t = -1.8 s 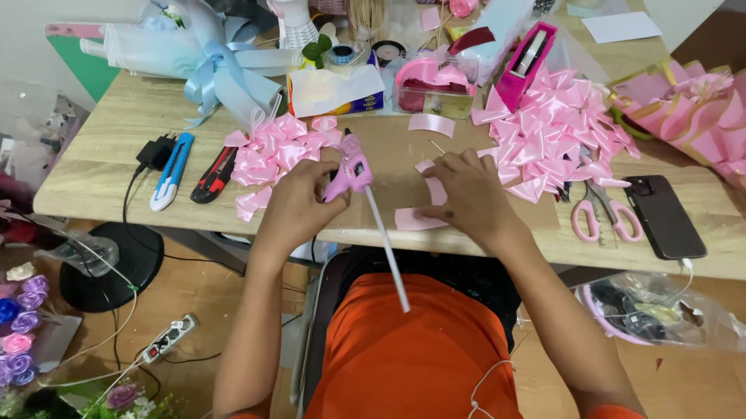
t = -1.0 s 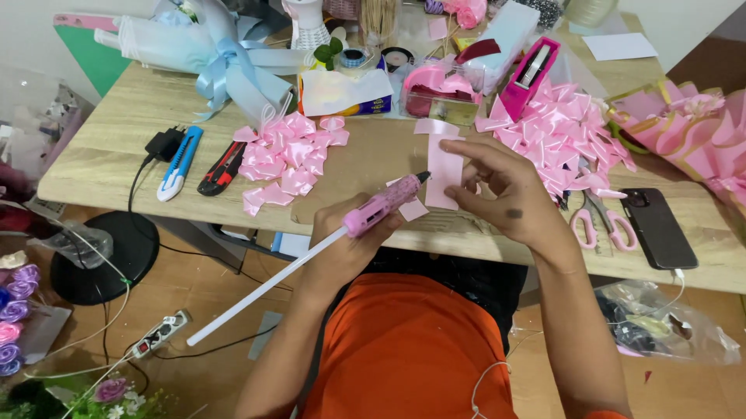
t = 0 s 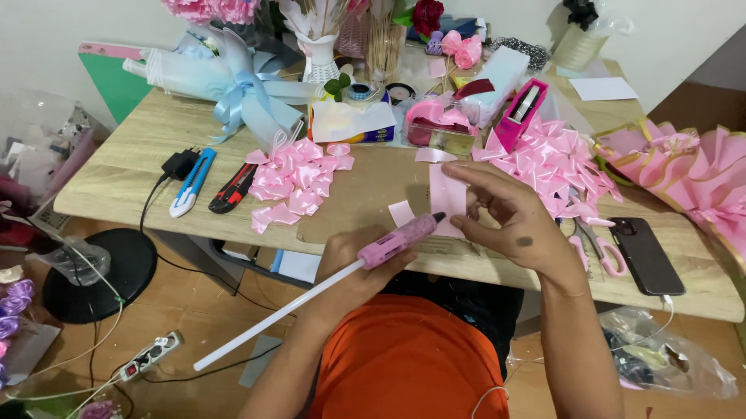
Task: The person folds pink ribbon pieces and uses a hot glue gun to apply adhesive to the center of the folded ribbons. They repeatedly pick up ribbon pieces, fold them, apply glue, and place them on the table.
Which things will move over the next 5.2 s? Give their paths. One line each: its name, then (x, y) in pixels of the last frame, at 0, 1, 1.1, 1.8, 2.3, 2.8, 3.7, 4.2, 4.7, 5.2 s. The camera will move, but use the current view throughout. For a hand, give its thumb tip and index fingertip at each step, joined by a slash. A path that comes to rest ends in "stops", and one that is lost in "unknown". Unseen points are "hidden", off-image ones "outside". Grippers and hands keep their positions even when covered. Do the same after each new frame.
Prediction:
pink hot glue gun: (397, 240) (359, 195) stops
pink satin ribbon piece: (448, 199) (454, 183) (454, 180) (460, 191) (451, 192) (439, 197) (440, 195) (436, 220) (441, 222) (444, 212)
left hand: (416, 251)/(391, 254) (441, 220)/(443, 205) (444, 219)/(447, 203) (430, 213)/(417, 199) (434, 210)/(413, 195) (425, 211)/(397, 200) (431, 216)/(407, 181) (440, 229)/(421, 192) (442, 236)/(433, 197) (451, 234)/(432, 185)
right hand: (455, 221)/(447, 168) (455, 204)/(472, 158) (454, 207)/(471, 160) (445, 211)/(480, 164) (444, 210)/(490, 156) (437, 213)/(468, 167) (466, 198)/(483, 172) (453, 232)/(451, 214) (444, 229)/(449, 229) (455, 221)/(455, 221)

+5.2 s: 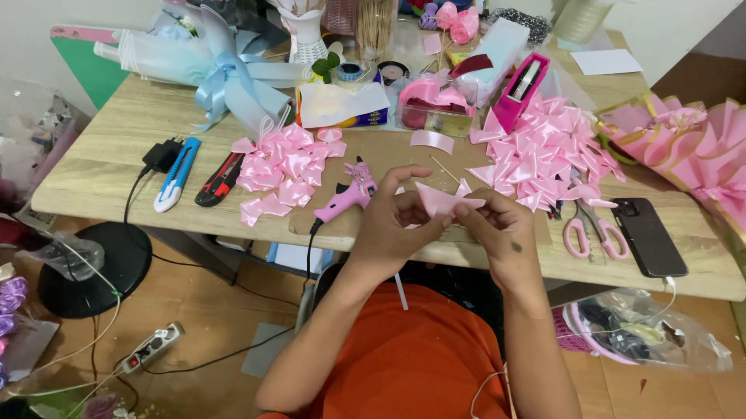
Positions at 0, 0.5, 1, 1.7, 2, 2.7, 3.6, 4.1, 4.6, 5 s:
pink hot glue gun: (354, 189) (366, 189) (358, 181) (382, 200) (412, 219) (414, 227) (386, 184) stops
pink satin ribbon piece: (444, 201) (536, 179) hidden hidden hidden hidden hidden hidden hidden hidden
pink satin ribbon piece: (411, 214) (411, 214) (414, 201) (473, 200) (491, 191) (496, 192) (493, 185) (500, 179) (505, 179) (493, 177)
left hand: (452, 224)/(431, 173) (356, 209)/(353, 175) (364, 203)/(356, 179) (413, 207)/(413, 210) (430, 225)/(415, 221) (436, 239)/(397, 242) (458, 216)/(455, 217) (457, 217)/(438, 213) (458, 205)/(423, 199) (457, 203)/(446, 193)
right hand: (456, 210)/(456, 210) (525, 167)/(531, 164) (402, 209)/(408, 196) (447, 219)/(455, 177) (464, 219)/(479, 158) (466, 222)/(477, 155) (485, 207)/(496, 153) (470, 209)/(501, 153) (472, 201)/(495, 153) (470, 202)/(493, 160)

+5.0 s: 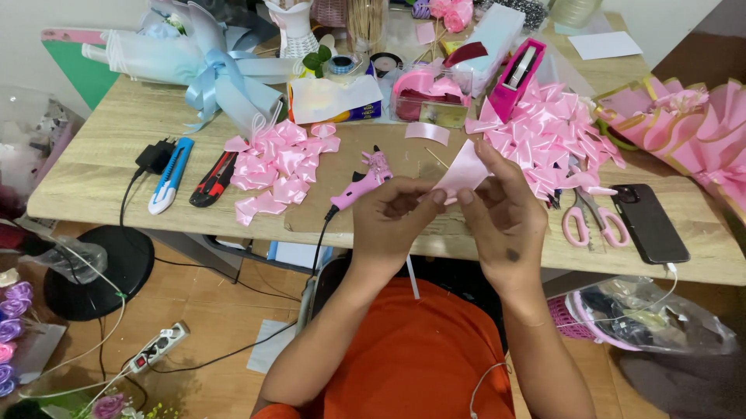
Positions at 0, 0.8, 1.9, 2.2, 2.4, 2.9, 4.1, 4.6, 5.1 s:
pink hot glue gun: (371, 177) (371, 177) (371, 177) (371, 177) (371, 177) (371, 177) (381, 177) (394, 220) (397, 227)
pink satin ribbon piece: (463, 173) (450, 182) (468, 227) (459, 225) (454, 217) (444, 214) hidden hidden hidden
pink satin ribbon piece: (427, 132) (427, 132) (427, 132) (427, 132) (427, 132) (427, 132) (467, 202) (454, 242) (474, 228)
left hand: (448, 197)/(436, 187) (446, 204)/(442, 197) (493, 241)/(482, 242) (473, 236)/(468, 243) (460, 231)/(454, 238) (454, 226)/(446, 233) (361, 208)/(364, 168) (453, 258)/(429, 217) (412, 253)/(416, 250)
right hand: (461, 196)/(483, 152) (477, 195)/(475, 156) (484, 229)/(482, 236) (473, 226)/(472, 233) (468, 217)/(464, 225) (460, 221)/(471, 176) (493, 198)/(505, 178) (461, 231)/(482, 223) (466, 232)/(476, 191)

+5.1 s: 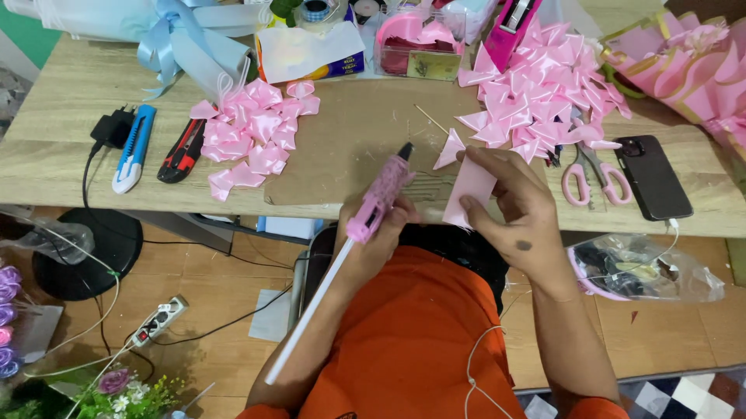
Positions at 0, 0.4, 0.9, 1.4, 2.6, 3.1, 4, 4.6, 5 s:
pink hot glue gun: (381, 196) (411, 213) (407, 225) (374, 152) (361, 142) stops
pink satin ribbon piece: (469, 193) (472, 196) (473, 182) (483, 186) (461, 165) (459, 169) (446, 180) (438, 193) (440, 193)
left hand: (401, 222)/(405, 217) (422, 227)/(406, 215) (426, 237)/(399, 227) (370, 174)/(361, 158) (437, 193)/(419, 195) (438, 187)/(433, 184) (435, 195)/(446, 176) (439, 202)/(438, 194) (449, 209)/(444, 195)
right hand: (460, 196)/(470, 149) (464, 202)/(465, 148) (464, 198)/(468, 136) (476, 209)/(493, 137) (453, 189)/(475, 132) (472, 177)/(481, 135) (470, 170)/(465, 176) (447, 193)/(446, 194) (448, 191)/(452, 198)

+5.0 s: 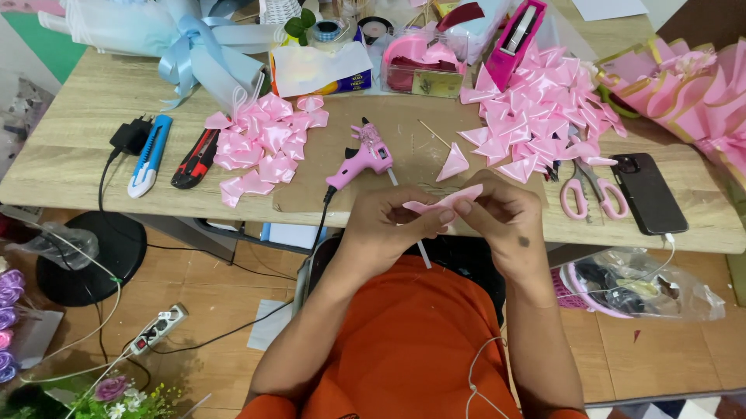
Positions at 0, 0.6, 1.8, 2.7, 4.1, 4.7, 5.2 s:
pink hot glue gun: (367, 155) (367, 155) (367, 155) (367, 155) (356, 179) (373, 169) (370, 175)
pink satin ribbon piece: (444, 201) (450, 188) hidden hidden hidden hidden hidden
left hand: (452, 217)/(447, 204) (434, 191)/(432, 180) (410, 35)/(411, 36) (383, 80)/(400, 70) (370, 182)/(368, 189) (386, 175)/(365, 179) (380, 185)/(353, 189)
right hand: (451, 200)/(455, 207) (460, 188)/(465, 196) (475, 8)/(465, 4) (446, 50)/(431, 43) (409, 175)/(405, 148) (410, 178)/(408, 140) (418, 171)/(425, 133)

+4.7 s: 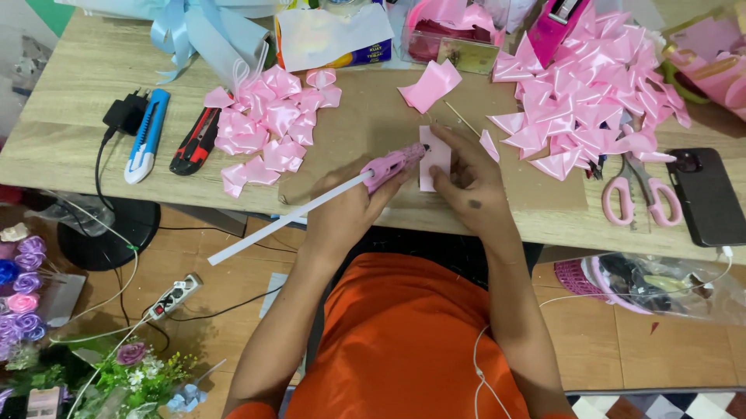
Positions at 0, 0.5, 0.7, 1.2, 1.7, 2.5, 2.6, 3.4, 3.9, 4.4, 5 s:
pink hot glue gun: (393, 165) (389, 171) (380, 148) stops
pink satin ribbon piece: (435, 158) (444, 152) (453, 149) (462, 157) (463, 151) (452, 167) (455, 161) (452, 174) (457, 184) hidden hidden
small stack of pink ribbon pieces: (429, 86) (429, 86) (429, 86) (429, 86) (429, 86) (429, 86) (429, 86) (429, 86) (429, 86) (429, 86) (441, 64)
left hand: (407, 172)/(382, 174) (400, 180)/(369, 183) (379, 171)/(360, 141) (437, 185)/(439, 183) (434, 184)/(416, 187) (463, 203)/(449, 162) (450, 178)/(448, 164) (450, 184)/(447, 176) (456, 182)/(456, 181) (416, 120)/(426, 98) (440, 78)/(431, 77)
right hand: (434, 172)/(435, 128) (444, 165)/(454, 121) (452, 162)/(469, 116) (465, 170)/(479, 126) (451, 180)/(478, 134) (469, 170)/(479, 140) (467, 176)/(483, 138) (457, 161)/(452, 165) (462, 169)/(461, 170) (642, 70)/(667, 56) (494, 112)/(491, 96)

